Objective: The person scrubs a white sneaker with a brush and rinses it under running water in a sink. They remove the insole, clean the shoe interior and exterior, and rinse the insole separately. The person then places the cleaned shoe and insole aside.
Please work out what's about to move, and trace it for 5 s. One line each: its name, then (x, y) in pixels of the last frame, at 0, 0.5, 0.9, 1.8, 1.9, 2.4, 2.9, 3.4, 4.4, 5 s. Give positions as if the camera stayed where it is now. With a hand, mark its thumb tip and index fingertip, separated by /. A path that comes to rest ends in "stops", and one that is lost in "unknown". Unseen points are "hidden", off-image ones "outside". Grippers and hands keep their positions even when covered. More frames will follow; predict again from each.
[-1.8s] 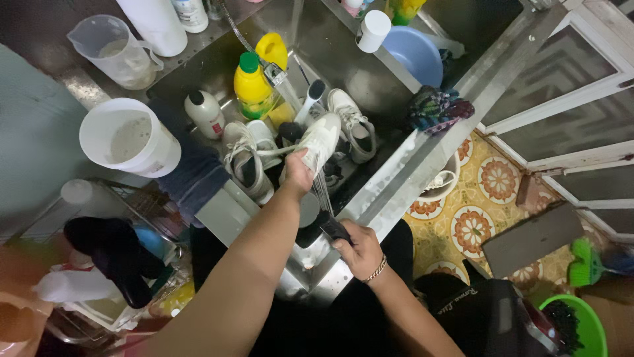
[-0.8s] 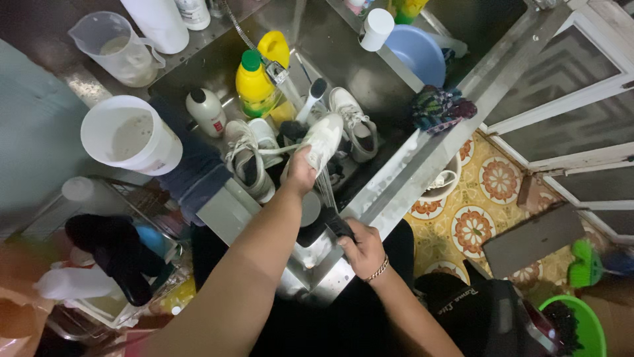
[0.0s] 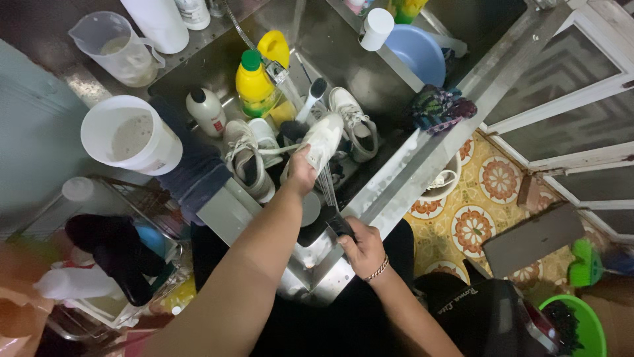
white lace-up sneaker: (320, 142) (320, 144) (318, 147) (315, 149) (316, 149) (324, 126) (324, 122) (311, 111) (319, 132) (317, 138)
left hand: (308, 145)/(315, 143) (306, 145)/(314, 149) (292, 153)/(294, 150) (307, 169)/(293, 161) (306, 163)/(298, 159) (306, 149)/(307, 140) (299, 136)/(291, 119) (301, 137)/(294, 128) (316, 151)/(314, 146) (316, 147)/(312, 145)

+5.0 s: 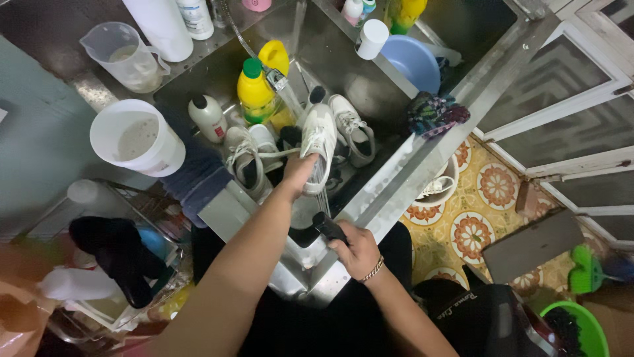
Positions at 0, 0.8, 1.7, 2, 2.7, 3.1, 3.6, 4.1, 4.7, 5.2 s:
left hand: (317, 153)/(313, 151) (322, 157)/(318, 153) (322, 158)/(320, 155) (313, 162)/(319, 155) (310, 163)/(314, 150) (312, 165)/(314, 155) (326, 169)/(318, 160) (316, 161)/(315, 157) (310, 163)/(311, 154) (310, 160)/(315, 154)
right hand: (327, 241)/(332, 233) (333, 236)/(339, 235) (333, 237)/(340, 235) (334, 238)/(338, 234) (336, 236)/(340, 232) stops

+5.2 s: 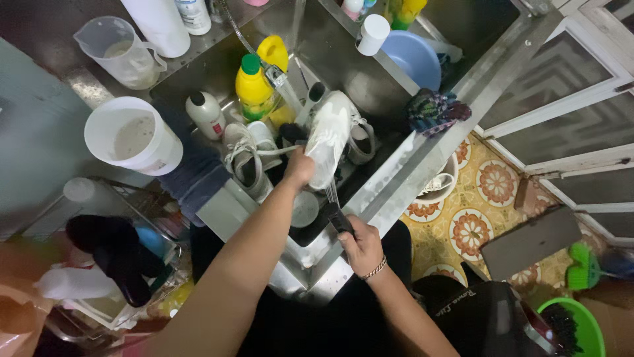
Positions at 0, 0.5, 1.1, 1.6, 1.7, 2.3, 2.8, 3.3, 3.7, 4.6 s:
white lace-up sneaker: (328, 139) (328, 143) (325, 137) (327, 132) (324, 128) (324, 126) (302, 125) (309, 146) (305, 147) (311, 125)
black handheld spray nozzle: (339, 220) (339, 221) (340, 221) (339, 221) (340, 218) (360, 205) (361, 205) (364, 204) (354, 209) (356, 207)
left hand: (309, 156)/(315, 150) (312, 161)/(315, 158) (311, 158)/(315, 151) (308, 155)/(311, 144) (308, 151)/(310, 139) (304, 137)/(293, 118) (298, 137)/(298, 136) (304, 158)/(306, 157) (302, 157)/(302, 157) (306, 160)/(305, 139)
right hand: (338, 234)/(343, 232) (338, 233)/(343, 232) (339, 233)/(344, 233) (339, 232)/(343, 233) (339, 229)/(344, 231) (363, 209)/(353, 221) (366, 208)/(353, 222) (376, 208)/(354, 216) (363, 221)/(349, 223) (366, 219)/(346, 225)

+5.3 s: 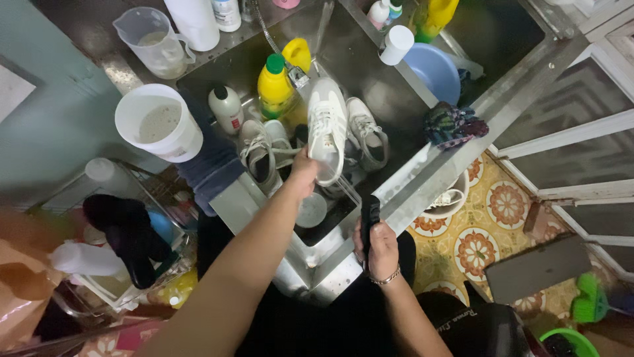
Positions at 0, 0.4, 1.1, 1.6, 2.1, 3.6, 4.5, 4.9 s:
white lace-up sneaker: (326, 130) (326, 143) (325, 152) (327, 152) (328, 151) (357, 76) (386, 128) (345, 129)
black handheld spray nozzle: (369, 215) (363, 217) (352, 222) (353, 221) (358, 217) hidden hidden hidden
left hand: (325, 163)/(325, 146) (326, 156)/(321, 152) (327, 150)/(324, 157) (328, 151)/(326, 159) (326, 156)/(324, 159) (345, 113)/(345, 95) (360, 117)/(355, 93) (348, 141)/(342, 135)
right hand: (380, 226)/(358, 226) (372, 227)/(354, 232) (356, 230)/(345, 230) (356, 229)/(345, 231) (365, 224)/(353, 228) (353, 129)/(341, 123) (366, 116)/(374, 91) (353, 123)/(345, 126)

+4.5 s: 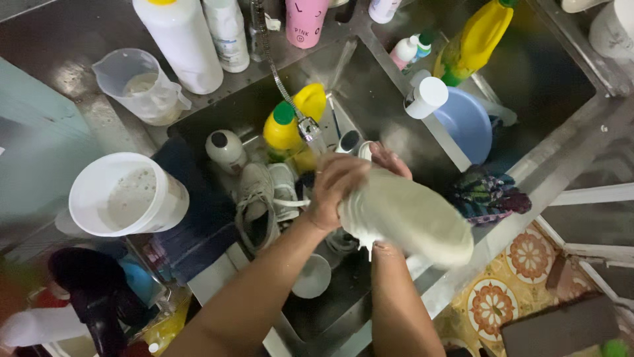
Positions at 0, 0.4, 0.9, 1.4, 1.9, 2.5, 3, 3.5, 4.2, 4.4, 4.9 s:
white lace-up sneaker: (401, 214) (351, 182) (334, 201) (326, 204) (330, 168) (352, 141) (368, 127) (380, 122) (291, 198) (287, 199) (322, 187)
left hand: (370, 192)/(365, 168) (353, 200)/(346, 189) (334, 150)/(331, 144) (325, 145)/(315, 143) (315, 156)/(321, 162) (325, 157)/(321, 160) (329, 161)/(324, 156) (324, 159)/(331, 154) (335, 163)/(339, 155) (319, 152)/(323, 144) (310, 144)/(317, 139)
right hand: (377, 190)/(389, 157) (360, 177)/(351, 176) (333, 193)/(322, 189) (314, 216)/(331, 196) (329, 184)/(326, 175) (346, 162)/(353, 144) (351, 157)/(378, 134) (357, 154)/(388, 130) (316, 214)/(323, 198) (306, 230)/(331, 196) (332, 230)/(350, 185)

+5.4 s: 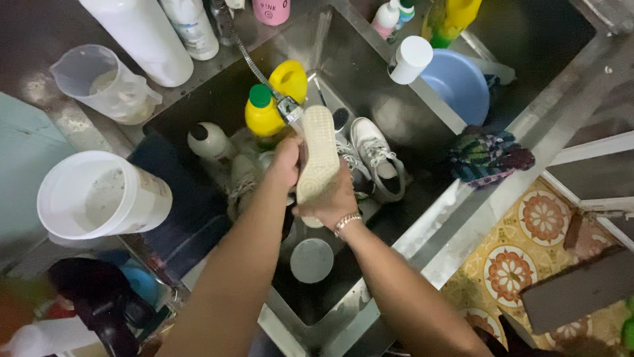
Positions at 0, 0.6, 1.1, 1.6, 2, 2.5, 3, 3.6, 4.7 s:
white lace-up sneaker: (317, 159) (338, 134) (334, 166) (356, 211) (367, 236) (386, 242) (630, 253) hidden hidden
left hand: (304, 135)/(313, 134) (320, 125)/(332, 128) (324, 137)/(327, 131) (324, 203)/(321, 182) (306, 239)/(310, 226) (286, 290)/(287, 277) (280, 320)/(280, 306) (276, 334)/(280, 332) (58, 265)/(44, 244)
right hand: (294, 211)/(328, 160) (330, 156)/(348, 128) (339, 185)/(341, 166) (367, 229)/(356, 231) (362, 281)/(384, 232) (420, 280)/(394, 251) outside/(611, 243) outside unknown

